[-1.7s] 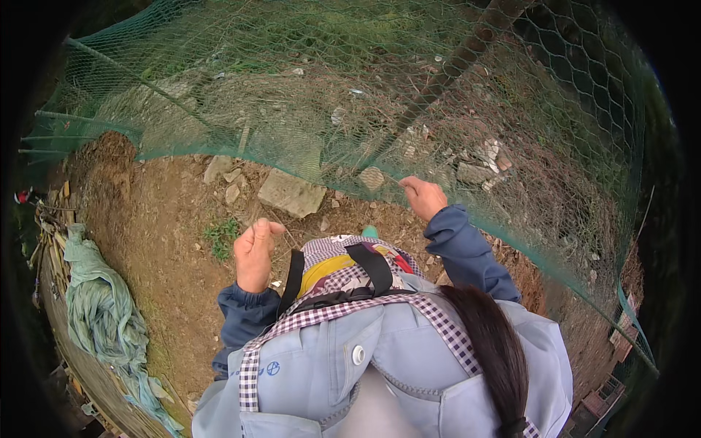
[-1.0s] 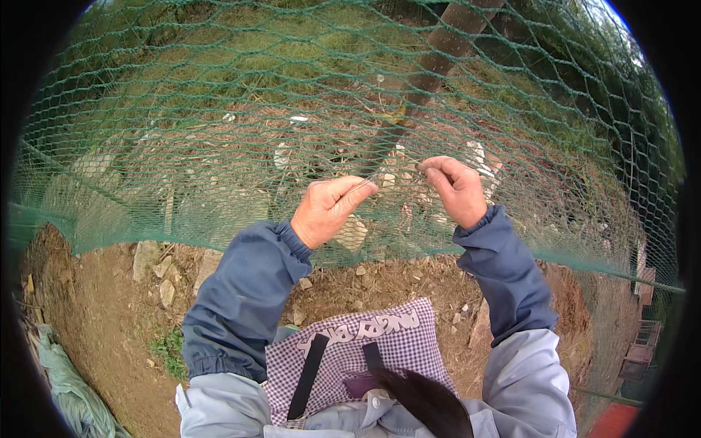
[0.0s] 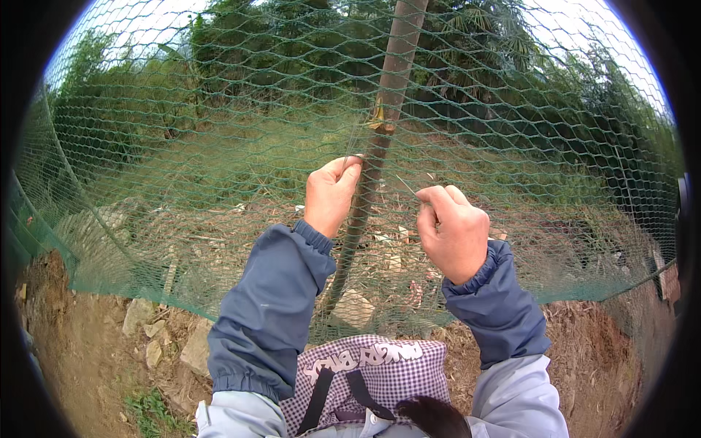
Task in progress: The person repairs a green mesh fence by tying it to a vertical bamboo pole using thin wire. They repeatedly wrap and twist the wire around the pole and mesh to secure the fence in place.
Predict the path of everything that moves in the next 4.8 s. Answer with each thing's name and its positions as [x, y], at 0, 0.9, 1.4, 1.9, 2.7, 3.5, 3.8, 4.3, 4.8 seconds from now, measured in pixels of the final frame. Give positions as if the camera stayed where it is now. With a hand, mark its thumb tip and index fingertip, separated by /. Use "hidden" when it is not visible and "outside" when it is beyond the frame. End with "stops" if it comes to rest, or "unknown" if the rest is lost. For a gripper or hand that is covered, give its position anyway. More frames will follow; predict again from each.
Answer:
bundle of thin metal wires: [344, 164] [352, 162] [351, 154] [357, 151] [338, 153] [346, 173] [366, 194] [383, 235] [349, 195]
single thin metal wire: [414, 193] [402, 155] [387, 149] [385, 149] [388, 165] [377, 173] [376, 193] [379, 197] [368, 197]
left hand: [356, 164]/[359, 161] [361, 160]/[360, 151] [356, 150]/[362, 154] [356, 158]/[356, 159] [361, 157]/[358, 160] [362, 180]/[360, 183] [364, 206]/[359, 210] [378, 241]/[375, 239] [364, 202]/[361, 211]
right hand: [426, 203]/[426, 199] [409, 158]/[408, 154] [396, 154]/[398, 145] [391, 153]/[395, 146] [406, 177]/[407, 168] [393, 178]/[386, 178] [391, 201]/[381, 199] [382, 185]/[374, 179] [381, 192]/[369, 189]

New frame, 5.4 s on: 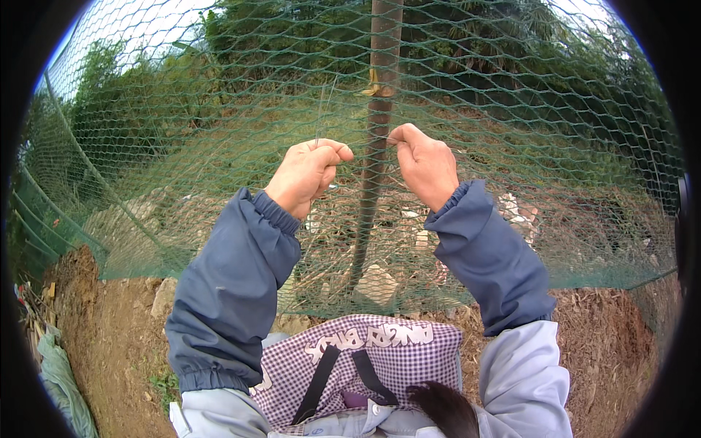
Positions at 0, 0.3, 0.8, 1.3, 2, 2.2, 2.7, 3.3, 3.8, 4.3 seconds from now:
bundle of thin metal wires: [317, 151] [313, 137] [347, 139] [348, 197] [337, 197] [333, 198] [343, 196] [359, 213] [324, 183] [295, 190]
single thin metal wire: [375, 148] [375, 133] [377, 132] [374, 157] [356, 152] [365, 154] [359, 164] [347, 182] [367, 158] [367, 156]
left hand: [337, 158]/[349, 156] [337, 128]/[350, 128] [364, 153]/[377, 152] [367, 178]/[370, 175] [352, 176]/[356, 174] [341, 167]/[346, 164] [361, 178]/[365, 172] [376, 184]/[379, 183] [352, 166]/[360, 159] [312, 164]/[323, 155]
right hand: [403, 143]/[398, 140] [401, 152]/[401, 145] [331, 175]/[334, 156] [403, 156]/[396, 146] [357, 122]/[351, 120] [408, 147]/[402, 142] [374, 184]/[357, 174] [337, 162]/[336, 159] [397, 183]/[390, 177] [435, 156]/[425, 145]

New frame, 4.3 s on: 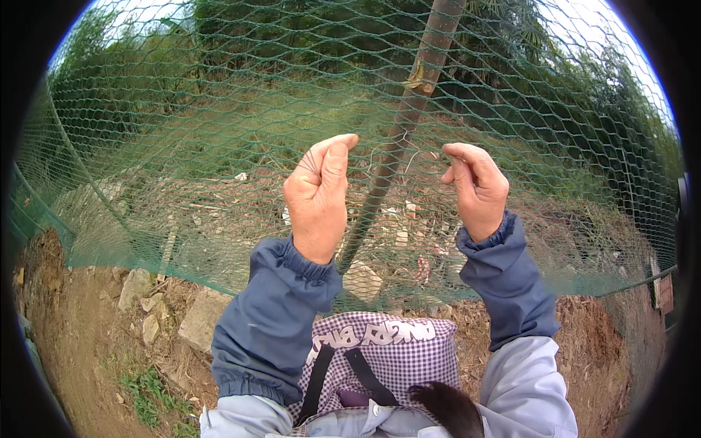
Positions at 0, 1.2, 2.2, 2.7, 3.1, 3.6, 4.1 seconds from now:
bundle of thin metal wires: [318, 177] [249, 164] [308, 188] [391, 285] [379, 304] hidden hidden
single thin metal wire: [401, 150] [416, 136] [411, 123] hidden hidden hidden hidden
left hand: [342, 151]/[351, 142] [262, 130]/[284, 127] [334, 173]/[355, 179] [396, 288]/[390, 307] [379, 295]/[376, 307] unknown
right hand: [457, 159]/[451, 147] [422, 131]/[436, 130] [425, 117]/[426, 118] [414, 257]/[411, 240] [447, 401]/[449, 403] unknown

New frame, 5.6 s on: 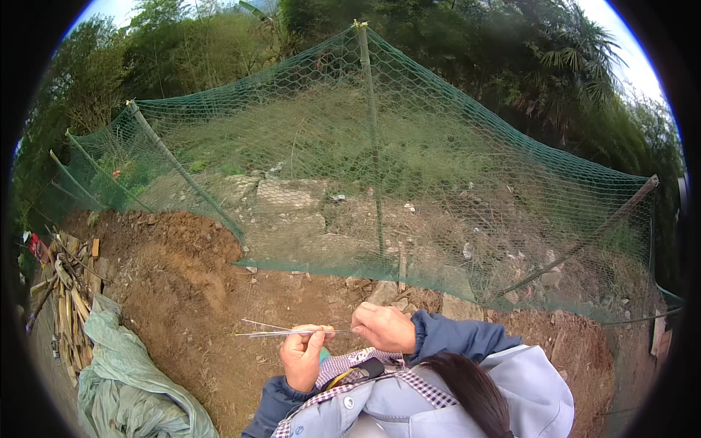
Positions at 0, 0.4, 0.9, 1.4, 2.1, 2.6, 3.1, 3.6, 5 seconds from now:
bundle of thin metal wires: [301, 332] [274, 277] [286, 173] [312, 74] [352, 22] [339, 19] [340, 20] [349, 21] [342, 57]
single thin metal wire: hidden [324, 305] [371, 237] [435, 121] [394, 10] [386, 1] [356, 11] [357, 14] hidden
left hand: [319, 331]/[319, 328] [290, 285]/[291, 281] [282, 169]/[285, 167] [327, 76]/[332, 78] [358, 28]/[359, 30] [346, 24]/[346, 27] [347, 24]/[349, 26] [357, 26]/[359, 28] [333, 56]/[339, 62]
right hand: [358, 331]/[360, 326] [344, 315]/[347, 310] [401, 234]/[400, 234] [446, 124]/[444, 124] [393, 25]/[393, 27] [384, 23]/[386, 27] [363, 31]/[364, 34] [377, 23]/[380, 22] [390, 51]/[389, 46]

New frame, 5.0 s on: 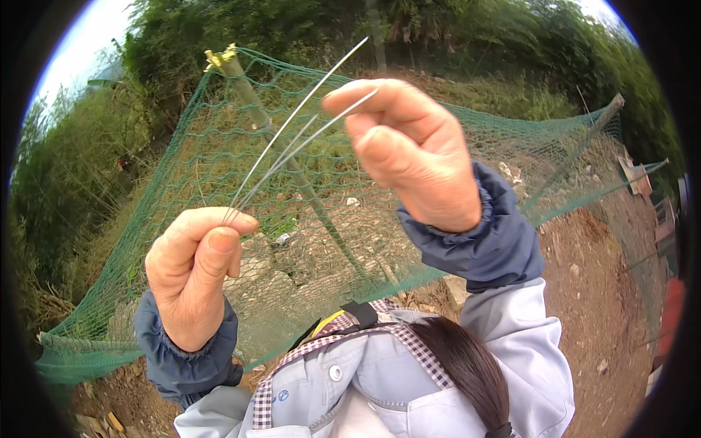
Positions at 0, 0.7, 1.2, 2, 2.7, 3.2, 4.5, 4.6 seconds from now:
bundle of thin metal wires: [235, 210] [268, 243] [280, 254] [204, 128] [213, 113] [213, 111] [234, 103] [234, 104]
single thin metal wire: hidden hidden [404, 233] [330, 38] [310, 12] [303, 26] [267, 42] [267, 42]
left hand: [219, 234]/[237, 221] [327, 323]/[328, 325] [297, 244]/[308, 243] [207, 99]/[232, 89] [223, 96]/[238, 90] [222, 97]/[238, 93] [258, 93]/[261, 96] [260, 92]/[263, 95]
right hand: [368, 144]/[337, 110] [332, 317]/[327, 308] [414, 236]/[409, 229] [388, 41]/[369, 28] outside outside [323, 15]/[315, 16] [329, 18]/[321, 18]

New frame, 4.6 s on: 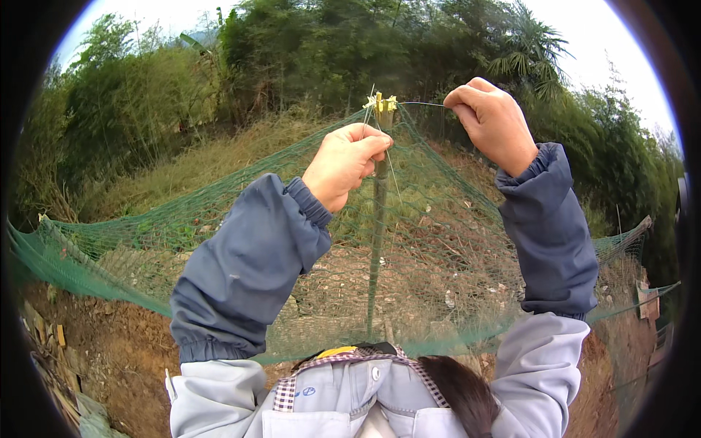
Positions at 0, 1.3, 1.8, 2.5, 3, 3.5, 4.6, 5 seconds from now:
bundle of thin metal wires: [361, 137] [350, 128] [349, 126] [347, 131] [337, 158] [326, 188] [316, 176] [345, 190]
single thin metal wire: [405, 103] [387, 130] [385, 125] [382, 119] [364, 133] [378, 123] [389, 122] [375, 146]
left hand: [386, 139]/[386, 142] [379, 125]/[387, 128] [378, 123]/[383, 129] [375, 128]/[378, 130] [380, 139]/[381, 146] [345, 167]/[363, 161] [363, 171]/[356, 168] [398, 185]/[401, 171]
right hand: [454, 106]/[449, 103] [405, 158]/[399, 140] [409, 133]/[401, 119] [408, 84]/[399, 76] [354, 130]/[333, 122] [400, 133]/[395, 131] [427, 87]/[419, 88] [341, 146]/[359, 147]

